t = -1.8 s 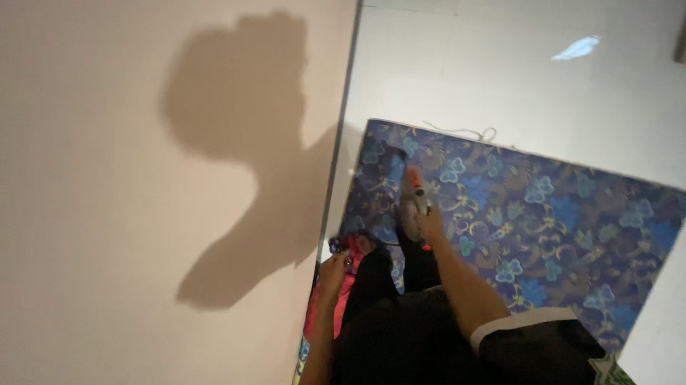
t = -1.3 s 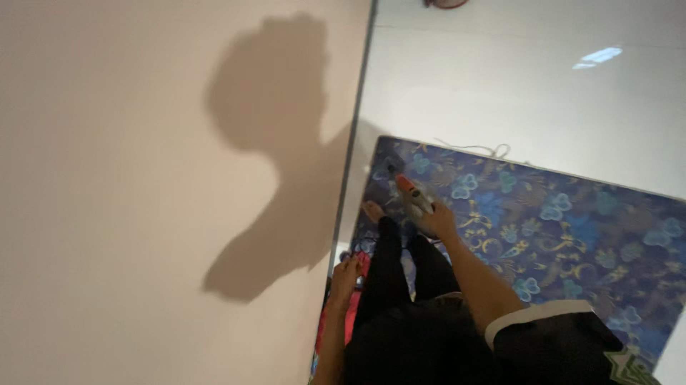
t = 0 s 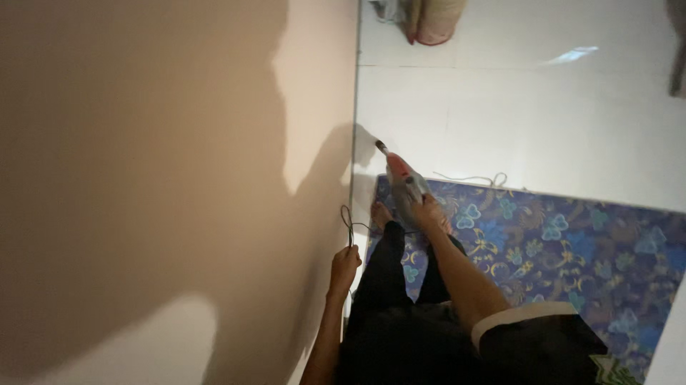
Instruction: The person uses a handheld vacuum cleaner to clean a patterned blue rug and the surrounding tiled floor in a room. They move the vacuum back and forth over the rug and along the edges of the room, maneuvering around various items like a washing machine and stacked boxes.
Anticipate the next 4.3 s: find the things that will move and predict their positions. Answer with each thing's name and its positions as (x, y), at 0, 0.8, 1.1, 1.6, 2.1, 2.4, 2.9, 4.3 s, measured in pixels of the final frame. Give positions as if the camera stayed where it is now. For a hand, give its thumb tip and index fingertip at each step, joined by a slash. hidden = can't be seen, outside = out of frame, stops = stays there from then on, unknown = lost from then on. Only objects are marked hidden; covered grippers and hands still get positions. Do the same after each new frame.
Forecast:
gray and orange handheld vacuum: (406, 185) (500, 138) (535, 130) (480, 118) (409, 98) (402, 121) (414, 154) (396, 96)
black power cord: (349, 233) (424, 190) (431, 176) (397, 145) (361, 126) (368, 143) (384, 165) (375, 121)
left hand: (356, 247)/(357, 263) (425, 201)/(426, 218) (433, 183)/(429, 202) (397, 147)/(398, 168) (362, 131)/(368, 150) (367, 150)/(382, 164) (383, 165)/(393, 176) (379, 126)/(385, 134)
right hand: (411, 199)/(422, 195) (507, 151)/(517, 145) (538, 142)/(545, 142) (477, 128)/(489, 126) (414, 119)/(427, 115) (401, 146)/(404, 147) (416, 183)/(423, 179) (394, 125)/(399, 130)

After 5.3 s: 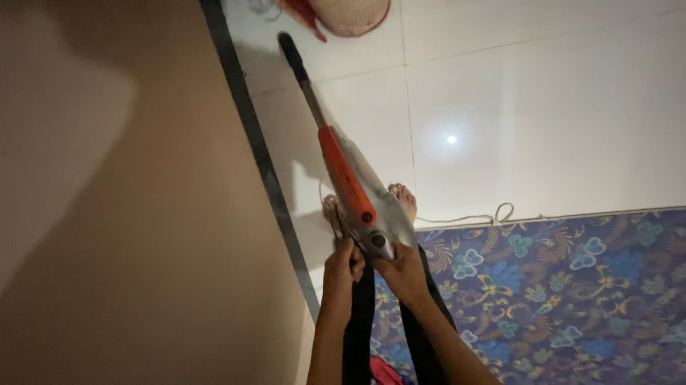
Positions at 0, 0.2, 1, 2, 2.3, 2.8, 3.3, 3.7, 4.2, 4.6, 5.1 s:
gray and orange handheld vacuum: (362, 201) (386, 210) (429, 89) (552, 224) (602, 214) outside outside outside outside outside outside
black power cord: (342, 228) (355, 245) (375, 167) (520, 224) (616, 186) outside outside outside outside outside outside
left hand: (347, 242)/(356, 263) (358, 253)/(364, 274) (387, 191)/(391, 213) (530, 236)/(520, 251) (611, 219)/(570, 241) outside outside outside outside outside outside
right hand: (377, 263)/(380, 249) (397, 274)/(401, 263) (418, 149)/(423, 142) (536, 267)/(529, 262) (619, 239)/(570, 254) outside/(681, 177) outside outside outside outside outside

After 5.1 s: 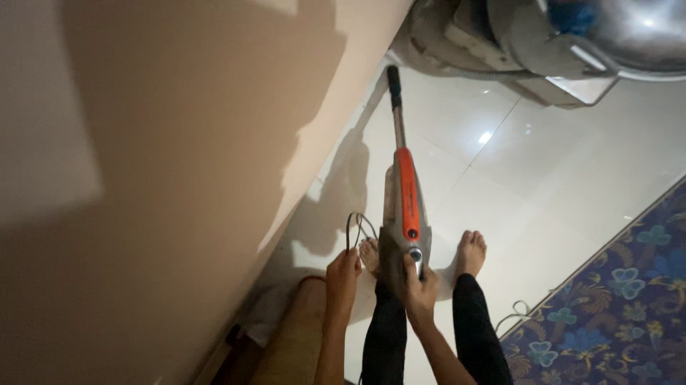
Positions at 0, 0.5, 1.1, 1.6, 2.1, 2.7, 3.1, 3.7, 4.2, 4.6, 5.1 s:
gray and orange handheld vacuum: (407, 219) (433, 207) (452, 61) outside (441, 85) (456, 147) (447, 216) (453, 216) (469, 241) (504, 285) (549, 243)
black power cord: (352, 233) (369, 208) (387, 141) (381, 108) (389, 176) (368, 231) (368, 258) (373, 261) (388, 264) (421, 284) (498, 284)
left hand: (353, 249)/(357, 265) (375, 225)/(378, 250) (385, 164)/(381, 199) (381, 135)/(381, 171) (387, 196)/(391, 227) (364, 253)/(371, 284) (364, 275)/(368, 307) (368, 280)/(372, 311) (382, 275)/(383, 308) (414, 290)/(414, 324) (495, 304)/(489, 337)
right hand: (409, 259)/(408, 273) (431, 256)/(426, 272) (444, 74)/(432, 100) (450, 2)/(443, 28) (427, 115)/(426, 133) (449, 192)/(443, 207) (442, 268)/(435, 278) (446, 260)/(434, 269) (470, 295)/(460, 298) (502, 333)/(494, 339) (542, 287)/(533, 304)

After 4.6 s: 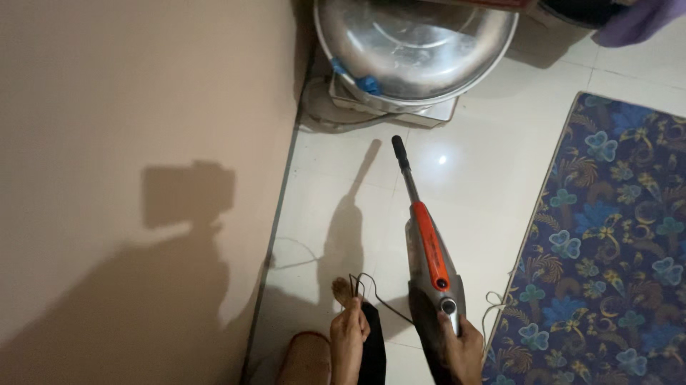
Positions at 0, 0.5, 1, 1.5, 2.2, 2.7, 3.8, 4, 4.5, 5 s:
gray and orange handheld vacuum: (433, 269) (442, 223) (502, 261) (497, 206) (489, 199) (581, 272) outside outside (587, 54) (541, 20)
black power cord: (357, 288) (409, 266) (446, 266) (434, 246) (428, 270) (465, 305) outside outside (578, 111) (506, 113)
left hand: (353, 294)/(360, 323) (412, 282)/(416, 310) (443, 276)/(448, 304) (432, 260)/(437, 291) (433, 289)/(436, 320) (467, 282)/(474, 311) outside outside (594, 123)/(609, 134) (521, 126)/(536, 134)
right hand: (442, 309)/(443, 318) (449, 258)/(450, 274) (509, 311)/(505, 320) (495, 242)/(493, 261) (493, 237)/(488, 253) (585, 315)/(576, 315) outside outside (614, 84)/(609, 94) (545, 47)/(543, 61)

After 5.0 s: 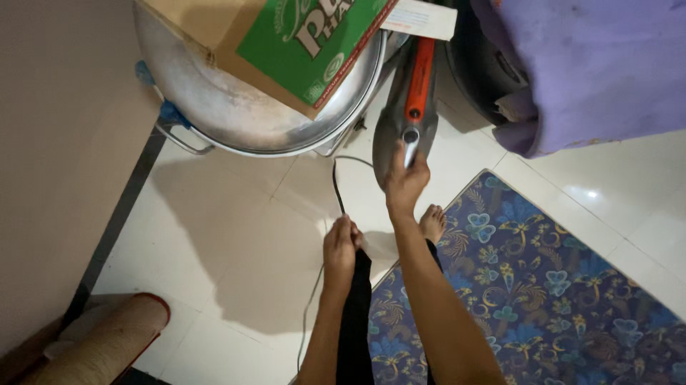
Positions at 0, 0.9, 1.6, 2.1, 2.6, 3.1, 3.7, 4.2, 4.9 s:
gray and orange handheld vacuum: (409, 112) (398, 176) (414, 239) (425, 148) (414, 174) (420, 175) (469, 237) (559, 259) (539, 332)
black power cord: (339, 197) (323, 203) (364, 237) (368, 215) (366, 221) (355, 233) (410, 313) (417, 312) outside
left hand: (346, 216)/(356, 230) (324, 221)/(338, 238) (362, 252)/(373, 273) (372, 238)/(380, 256) (368, 236)/(375, 261) (358, 251)/(366, 282) (406, 336)/(410, 359) (415, 338)/(418, 362) outside
right hand: (400, 145)/(400, 156) (391, 213)/(389, 223) (419, 288)/(413, 300) (419, 192)/(424, 198) (406, 207)/(407, 211) (416, 207)/(415, 215) (475, 282)/(464, 301) (560, 287)/(552, 318) (543, 346)/(543, 368)

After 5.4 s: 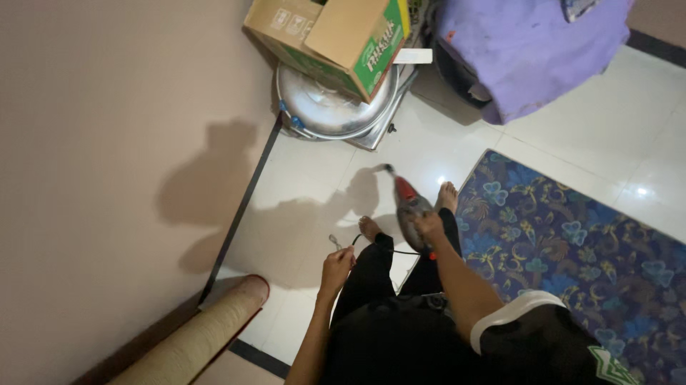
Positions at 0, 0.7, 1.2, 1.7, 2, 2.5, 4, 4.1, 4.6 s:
gray and orange handheld vacuum: (412, 206) (449, 215) (549, 216) (618, 176) (547, 95) (525, 91) outside outside (644, 160)
black power cord: (355, 242) (389, 234) (452, 238) (494, 175) (479, 161) (442, 157) (606, 101) (596, 106) (532, 151)
left hand: (351, 248)/(353, 264) (390, 244)/(389, 261) (449, 245)/(450, 256) (485, 183)/(490, 201) (474, 172)/(483, 191) (441, 164)/(451, 184) (597, 106)/(602, 126) (586, 113)/(591, 133) (529, 149)/(533, 168)
right hand: (409, 215)/(410, 216) (454, 229)/(462, 225) (552, 228)/(558, 223) (635, 226)/(633, 225) (558, 129)/(567, 127) (535, 121)/(546, 122) outside outside (645, 198)/(636, 203)

